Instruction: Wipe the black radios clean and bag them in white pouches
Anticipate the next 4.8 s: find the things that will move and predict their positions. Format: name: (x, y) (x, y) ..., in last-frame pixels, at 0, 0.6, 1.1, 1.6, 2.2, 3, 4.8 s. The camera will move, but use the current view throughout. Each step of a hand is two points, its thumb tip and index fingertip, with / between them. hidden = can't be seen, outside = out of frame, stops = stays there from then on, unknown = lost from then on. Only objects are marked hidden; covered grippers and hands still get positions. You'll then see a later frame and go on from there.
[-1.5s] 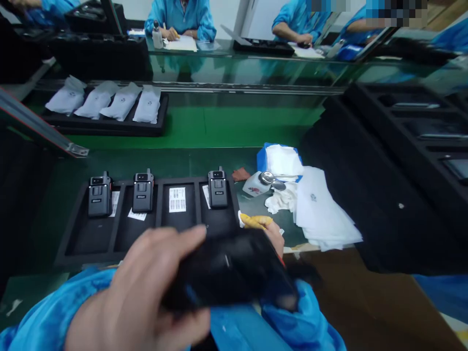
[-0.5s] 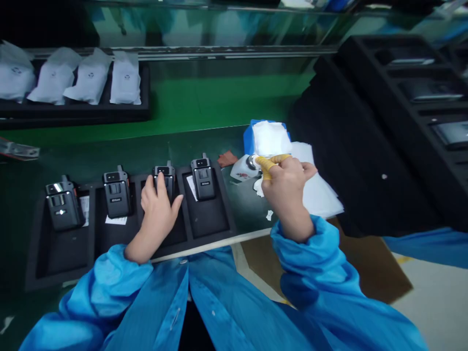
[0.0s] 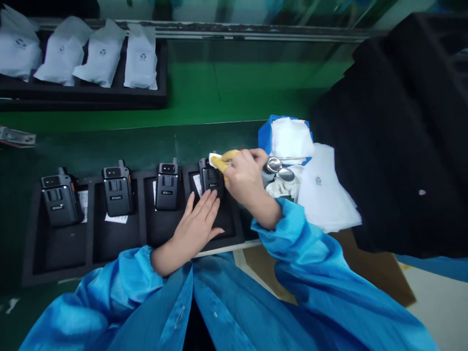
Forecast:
white cleaning wipe: (214, 159) (209, 157) (207, 163) (205, 159) (219, 160) (219, 176) (274, 164)
left hand: (221, 225)/(219, 199) (218, 219)/(219, 199) (215, 220)/(220, 199) (215, 219)/(220, 199) (214, 219)/(222, 198) (214, 223)/(218, 208) (171, 233)/(170, 213)
right hand: (224, 164)/(215, 165) (217, 160)/(214, 166) (214, 167)/(214, 174) (212, 163)/(213, 169) (224, 168)/(219, 178) (228, 181)/(220, 186) (283, 172)/(272, 179)

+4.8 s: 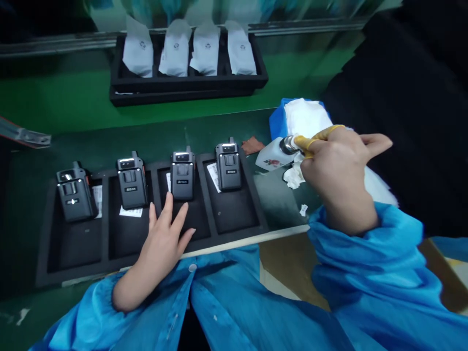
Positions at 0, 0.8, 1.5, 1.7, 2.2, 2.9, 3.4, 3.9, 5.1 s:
white cleaning wipe: (295, 143) (176, 156) (186, 159) (199, 151) (188, 156) (202, 160) (187, 180) (204, 162) (130, 161)
left hand: (188, 225)/(186, 204) (192, 220)/(194, 203) (191, 218)/(194, 206) (191, 218)/(194, 205) (191, 217)/(194, 205) (192, 219)/(192, 209) (191, 219)/(192, 212) (187, 223)/(188, 214) (140, 222)/(145, 212)
right hand: (307, 150)/(293, 161) (188, 158)/(188, 167) (196, 159)/(196, 168) (205, 153)/(205, 163) (198, 159)/(197, 170) (207, 163)/(202, 169) (194, 184)/(199, 193) (216, 170)/(210, 174) (134, 162)/(142, 167)

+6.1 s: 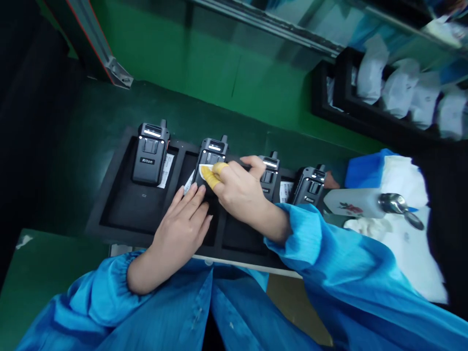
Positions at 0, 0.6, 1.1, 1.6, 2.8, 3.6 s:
white cleaning wipe: (204, 171) (200, 174) (218, 173) (233, 162) (161, 129) (161, 162)
left hand: (207, 214)/(210, 204) (208, 214)/(210, 203) (209, 215)/(209, 205) (207, 216)/(209, 207) (151, 197)/(152, 183) (153, 198)/(154, 185)
right hand: (217, 178)/(215, 185) (212, 180)/(208, 181) (228, 178)/(221, 178) (248, 169)/(234, 169) (162, 129)/(168, 140) (161, 161)/(171, 173)

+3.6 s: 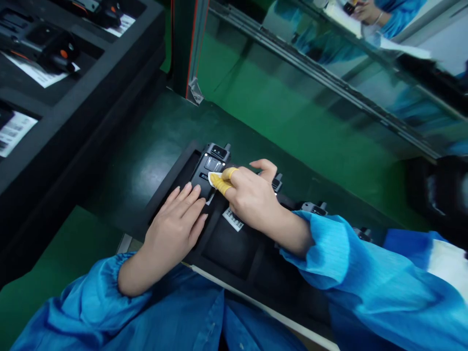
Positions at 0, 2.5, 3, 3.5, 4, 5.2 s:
white cleaning wipe: (214, 178) (370, 318) stops
white cleaning wipe: hidden outside outside outside outside (380, 345)
right hand: (220, 180)/(220, 191) outside outside outside outside/(442, 310) outside/(416, 288)

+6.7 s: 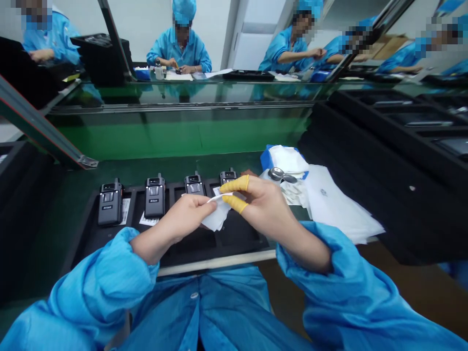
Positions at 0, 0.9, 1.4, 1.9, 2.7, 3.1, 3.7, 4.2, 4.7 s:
white cleaning wipe: (217, 213) (269, 175) (280, 174) (230, 174) (239, 175) (235, 191) (245, 191) (277, 172) (202, 177)
left hand: (220, 206)/(220, 215) (229, 208)/(230, 203) (239, 228)/(241, 213) (239, 232)/(238, 212) (233, 230)/(239, 212) (234, 230)/(238, 211) (233, 230)/(237, 211) (224, 234)/(224, 215) (209, 234)/(204, 216)
right hand: (225, 195)/(218, 193) (275, 184)/(263, 179) (292, 176)/(281, 180) (239, 176)/(234, 182) (250, 178)/(248, 189) (246, 190)/(243, 197) (256, 193)/(252, 203) (294, 174)/(285, 182) (208, 178)/(207, 184)

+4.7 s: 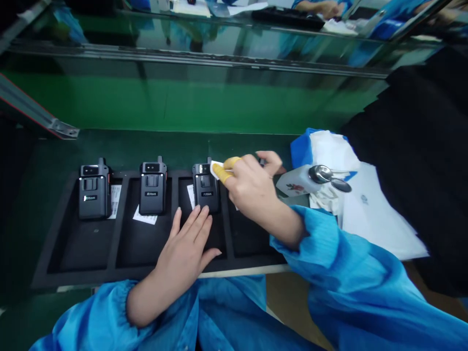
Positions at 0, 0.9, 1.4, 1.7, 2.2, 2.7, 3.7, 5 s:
white cleaning wipe: (216, 169) (223, 165) (221, 161) (222, 170) (216, 194) (282, 171) (155, 170) (154, 194)
left hand: (218, 243)/(213, 218) (210, 238)/(213, 218) (211, 239)/(212, 217) (211, 239)/(212, 218) (212, 241)/(213, 217) (212, 241)/(212, 218) (157, 236)/(156, 213) (151, 234)/(154, 216)
right hand: (225, 172)/(220, 177) (232, 166)/(230, 177) (226, 164)/(222, 172) (227, 172)/(223, 181) (222, 197)/(221, 204) (297, 182)/(283, 181) (160, 169)/(164, 177) (164, 198)/(170, 207)

